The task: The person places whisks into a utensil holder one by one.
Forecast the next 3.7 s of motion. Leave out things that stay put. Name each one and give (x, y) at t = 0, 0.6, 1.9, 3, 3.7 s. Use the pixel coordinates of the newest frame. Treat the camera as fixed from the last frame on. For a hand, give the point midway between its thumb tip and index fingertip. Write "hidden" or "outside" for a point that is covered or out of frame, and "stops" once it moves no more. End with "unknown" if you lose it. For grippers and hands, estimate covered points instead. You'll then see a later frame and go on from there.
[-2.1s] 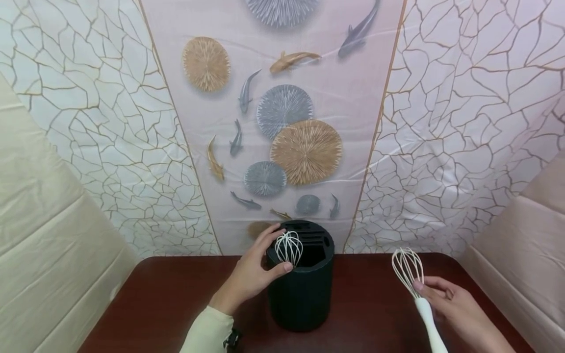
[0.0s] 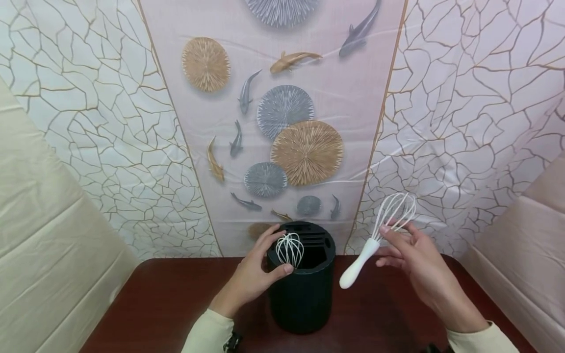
white whisk: (373, 241) (363, 225) (320, 249) (311, 258) (309, 259)
right hand: (386, 222) (379, 205) (324, 230) (316, 246) (312, 247)

